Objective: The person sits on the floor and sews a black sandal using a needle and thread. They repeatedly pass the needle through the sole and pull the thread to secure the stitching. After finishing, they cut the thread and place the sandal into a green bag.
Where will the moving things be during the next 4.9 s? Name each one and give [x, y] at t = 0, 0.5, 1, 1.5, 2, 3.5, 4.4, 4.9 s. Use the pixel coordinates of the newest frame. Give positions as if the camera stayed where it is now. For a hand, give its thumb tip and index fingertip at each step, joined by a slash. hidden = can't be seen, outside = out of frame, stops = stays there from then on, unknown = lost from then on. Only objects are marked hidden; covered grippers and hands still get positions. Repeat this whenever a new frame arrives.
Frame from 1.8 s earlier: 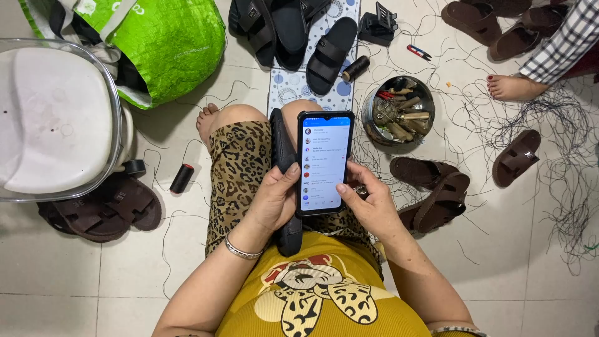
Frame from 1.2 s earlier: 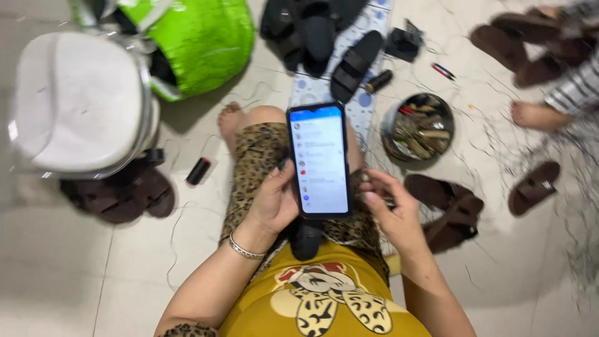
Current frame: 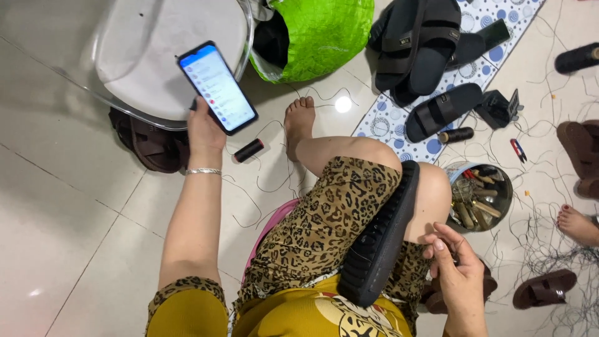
black smartphone: [217, 88] [189, 86] stops
black sandal with ridged sole: [380, 234] [380, 234] [387, 226] [385, 221] [382, 225] stops
sewing awl needle: hidden [441, 269] [385, 276] [388, 273] [388, 274] hidden hidden [384, 277]
black sewing thread: hidden hidden [356, 263] [353, 260] [351, 257] [372, 264] [358, 217] [367, 257]
left hand: [198, 99]/[210, 93] [267, 133]/[262, 124] [352, 286]/[378, 222] [355, 282]/[375, 222] [340, 266]/[347, 262] [372, 242]/[388, 220] [330, 142]/[343, 161] [358, 287]/[378, 217]
right hand: [436, 243]/[437, 227] [433, 278]/[439, 243] [395, 293]/[384, 269] [405, 298]/[387, 263] [386, 279]/[387, 254] [403, 251]/[400, 250] [404, 260]/[412, 282] [394, 293]/[383, 268]

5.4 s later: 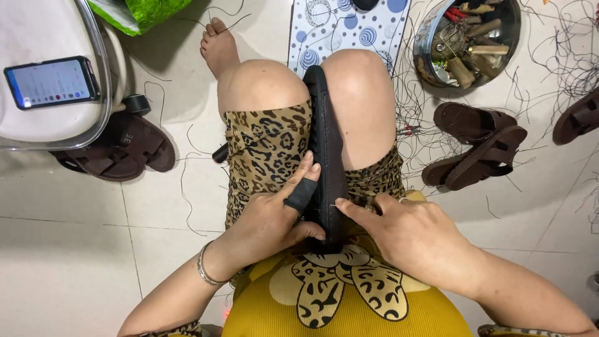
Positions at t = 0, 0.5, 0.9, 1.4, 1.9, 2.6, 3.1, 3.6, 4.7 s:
sewing awl needle: [352, 207] [353, 210] [429, 219] [373, 221] [377, 227] [383, 235] [408, 180] [350, 205] [358, 206]
black sewing thread: [309, 213] [309, 212] [363, 217] [304, 205] [302, 224] [272, 185] [267, 176] [308, 210] [329, 206]
left hand: [321, 235]/[314, 164] [282, 242]/[296, 230] [278, 205]/[279, 198] [211, 194]/[218, 171] [281, 265]/[283, 270] [163, 106]/[209, 104] [151, 112]/[169, 132] [313, 234]/[313, 158] [316, 222]/[322, 208]
right hand: [377, 227]/[346, 196] [355, 213]/[346, 191] [434, 225]/[412, 194] [382, 215]/[366, 195] outside/[588, 145] [359, 233]/[355, 229] [393, 154]/[389, 161] [371, 217]/[344, 200] [363, 206]/[354, 175]

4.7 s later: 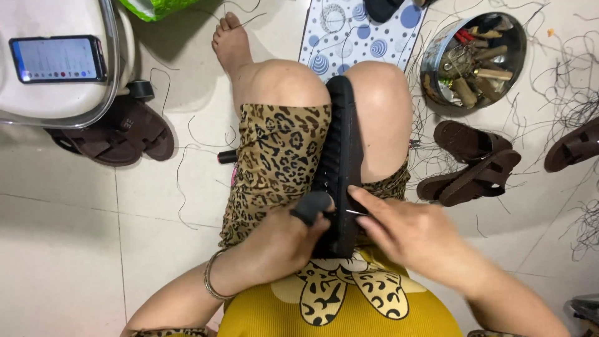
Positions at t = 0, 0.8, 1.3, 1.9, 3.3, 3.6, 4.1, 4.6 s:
black sandal with ridged sole: [339, 165] [333, 171] [333, 175] [334, 189] [337, 187] stops
sewing awl needle: [363, 214] [400, 223] [354, 219] hidden [355, 230] [359, 229] [344, 225] [367, 231]
black sewing thread: [335, 212] [366, 219] [344, 215] [340, 231] [318, 226] [323, 226] [332, 225] [341, 225]
left hand: [322, 227]/[328, 213] [340, 243]/[311, 161] [342, 244]/[318, 161] [305, 247]/[281, 260] [315, 252]/[326, 166] [319, 251]/[329, 167] [322, 253]/[321, 176] [324, 239]/[334, 226]
right hand: [368, 215]/[361, 184] [386, 225]/[385, 232] [354, 214]/[355, 206] [479, 195]/[481, 193] [367, 243]/[350, 227] [379, 246]/[351, 220] [348, 228]/[348, 206] [381, 239]/[366, 211]

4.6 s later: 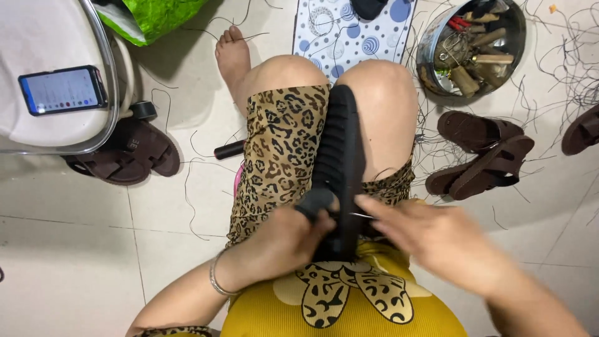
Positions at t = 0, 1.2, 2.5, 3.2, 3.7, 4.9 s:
sewing awl needle: [370, 217] [384, 237] [446, 170] [364, 210] [361, 208] [392, 225]
black sewing thread: [342, 213] hidden [361, 199] [339, 202] [319, 204] [353, 214]
left hand: [326, 228]/[335, 214] [345, 294]/[349, 298] [198, 85]/[194, 92] [323, 230]/[323, 150] [279, 235]/[293, 227] [235, 150]/[205, 110]
right hand: [386, 224]/[367, 196] [361, 247]/[350, 244] [424, 174]/[434, 132] [386, 228]/[350, 199] [358, 218]/[357, 193] [367, 228]/[365, 228]

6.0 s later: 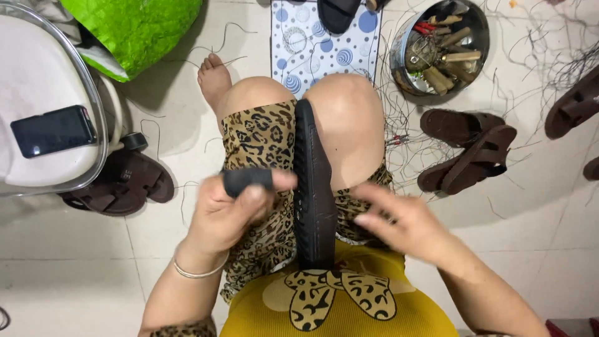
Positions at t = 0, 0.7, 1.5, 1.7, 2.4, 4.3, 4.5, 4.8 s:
sewing awl needle: [382, 215] [442, 162] [351, 209] [320, 207] [411, 219] [382, 188] [429, 156] [347, 203]
black sewing thread: [323, 215] [366, 185] hidden hidden [356, 223] [359, 166] [367, 171] [359, 163]
left hand: [260, 190]/[286, 182] [144, 97]/[130, 100] [312, 230]/[302, 153] [310, 232]/[301, 153] [275, 206]/[275, 193] [195, 86]/[217, 105] [176, 111]/[164, 109] [308, 230]/[297, 145]
right hand: [360, 217]/[353, 192] [429, 167]/[442, 127] [371, 224]/[333, 199] [326, 211]/[326, 191] [408, 233]/[385, 198] [367, 183]/[366, 196] [407, 170]/[410, 128] [365, 217]/[339, 201]

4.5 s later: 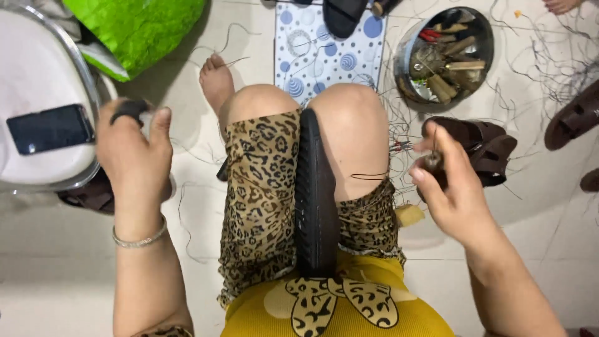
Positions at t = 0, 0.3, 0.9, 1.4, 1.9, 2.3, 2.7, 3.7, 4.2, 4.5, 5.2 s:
black sandal with ridged sole: [316, 192] [316, 186] [316, 180] [318, 185] [318, 185] [315, 178] [310, 187] [315, 184] stops
sewing awl needle: [433, 161] [349, 208] [319, 204] [336, 207] [368, 219] [365, 214] [347, 204] [555, 131] [384, 228] [409, 175] [341, 197]
black sewing thread: [370, 176] [361, 169] [361, 169] [357, 167] [337, 209] [342, 207] [329, 203] [331, 209] [343, 225] [345, 192] [303, 200]
left hand: [176, 114]/[163, 112] [309, 236]/[299, 150] [311, 234]/[301, 153] [306, 213]/[309, 212] [256, 187]/[241, 172] [340, 238]/[329, 243] [326, 228]/[309, 239] [277, 241]/[260, 256] [257, 112]/[274, 105] [191, 81]/[201, 102] [310, 226]/[304, 141]
right hand: [410, 175]/[415, 132] [367, 222]/[341, 207] [329, 207]/[333, 197] [348, 213]/[339, 186] [355, 226]/[349, 214] [345, 218]/[340, 210] [331, 210]/[331, 205] [527, 124]/[534, 105] [356, 234]/[355, 231] [383, 168]/[385, 165] [363, 211]/[335, 194]

